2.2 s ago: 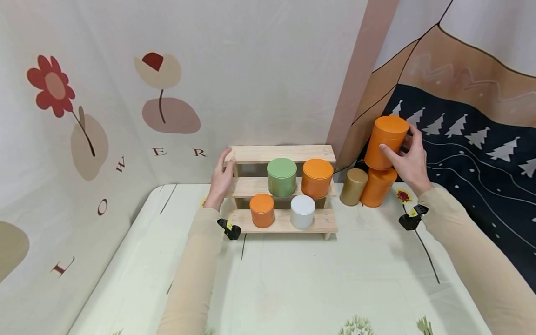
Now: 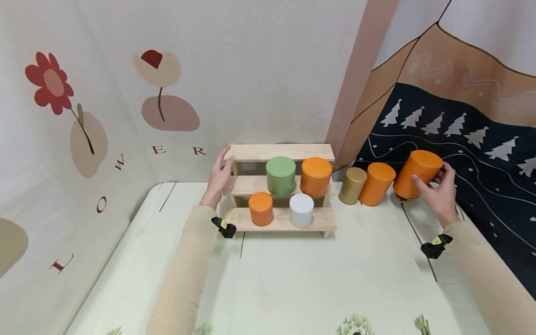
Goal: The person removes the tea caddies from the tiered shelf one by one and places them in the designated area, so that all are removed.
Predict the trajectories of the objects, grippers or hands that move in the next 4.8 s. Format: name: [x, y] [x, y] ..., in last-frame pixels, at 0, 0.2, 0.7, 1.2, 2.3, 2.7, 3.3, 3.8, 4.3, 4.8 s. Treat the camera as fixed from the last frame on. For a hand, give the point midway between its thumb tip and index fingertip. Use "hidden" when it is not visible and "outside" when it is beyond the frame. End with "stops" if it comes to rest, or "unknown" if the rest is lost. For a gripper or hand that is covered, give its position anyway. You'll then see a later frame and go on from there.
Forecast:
tall orange tea caddy: [417, 174] [412, 179] [403, 186] stops
left hand: [223, 150] [223, 150] [220, 151] [212, 160] [221, 180] stops
right hand: [423, 168] [417, 172] [407, 180] [407, 183] [403, 180] [384, 176] [346, 171] [326, 168] [313, 169] [315, 172]

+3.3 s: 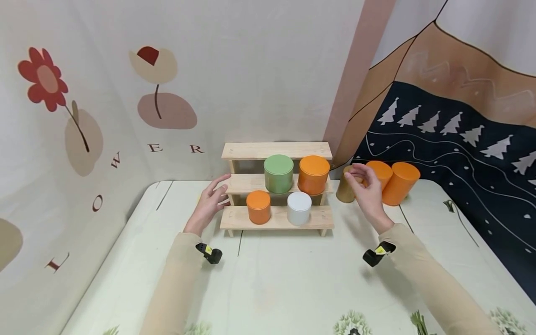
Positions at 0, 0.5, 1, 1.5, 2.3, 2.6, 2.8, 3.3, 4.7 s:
short wide orange tea caddy: [313, 175] [313, 175] [313, 175] [316, 177] [330, 181] [336, 183] [339, 184] [351, 187] [357, 196]
right hand: [344, 169] [324, 167] [311, 168] [313, 170] [327, 174] [333, 176] [337, 176] [349, 180] [356, 190]

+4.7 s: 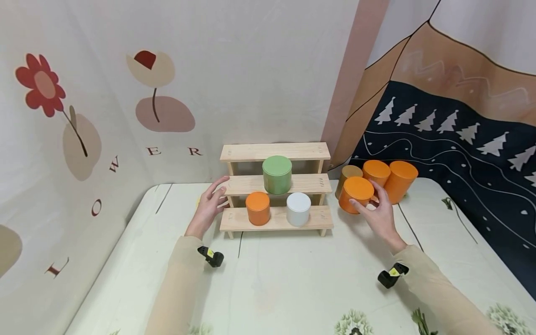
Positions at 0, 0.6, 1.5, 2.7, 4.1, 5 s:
right hand: [355, 190] [354, 195] [354, 200] [357, 188] [326, 173] [293, 168]

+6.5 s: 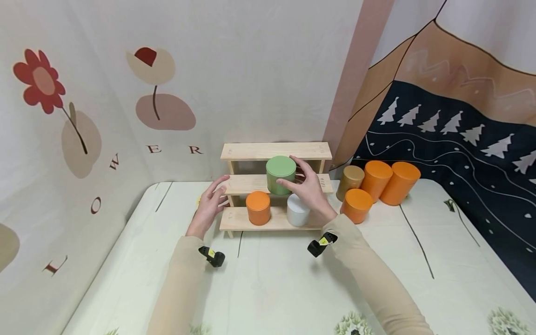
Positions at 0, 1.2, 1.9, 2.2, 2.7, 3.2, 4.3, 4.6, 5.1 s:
green tea caddy: [281, 175] [305, 172] [318, 174] [324, 176] [335, 180] [349, 181] [375, 186] [381, 188] [390, 190]
right hand: [278, 168] [303, 166] [318, 168] [323, 170] [335, 173] [351, 174] [378, 178] [384, 180] [392, 183]

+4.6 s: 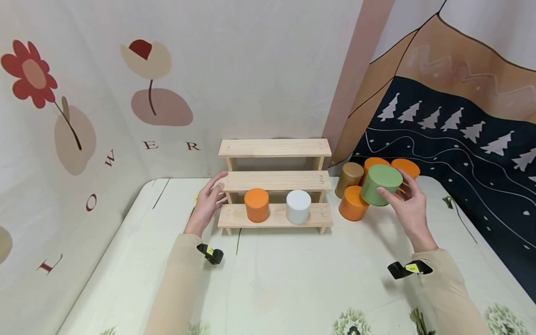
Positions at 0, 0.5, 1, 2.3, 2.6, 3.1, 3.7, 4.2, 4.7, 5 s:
green tea caddy: [381, 185] [389, 187] [395, 189] [383, 205] stops
left hand: [216, 177] [217, 178] [216, 177] [216, 178] [216, 178] [216, 178] [215, 181] [209, 187] [207, 202] [213, 209]
right hand: [383, 178] [392, 181] [398, 183] [385, 200] [384, 200] [386, 199] [388, 193] [369, 191] [342, 187] [329, 187]

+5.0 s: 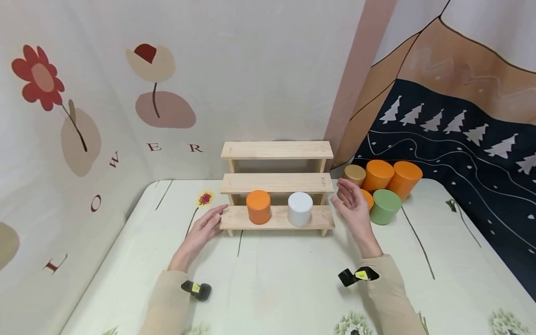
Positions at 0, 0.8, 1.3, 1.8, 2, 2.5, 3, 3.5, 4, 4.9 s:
small white tea caddy: [300, 208] [300, 208] [300, 209] [301, 211] [301, 212] [313, 214] [330, 213] [349, 217] [363, 223] [363, 227]
right hand: [330, 189] [303, 196] [292, 201] [294, 204] [295, 205] [306, 207] [325, 206] [345, 211] [359, 216] [360, 222]

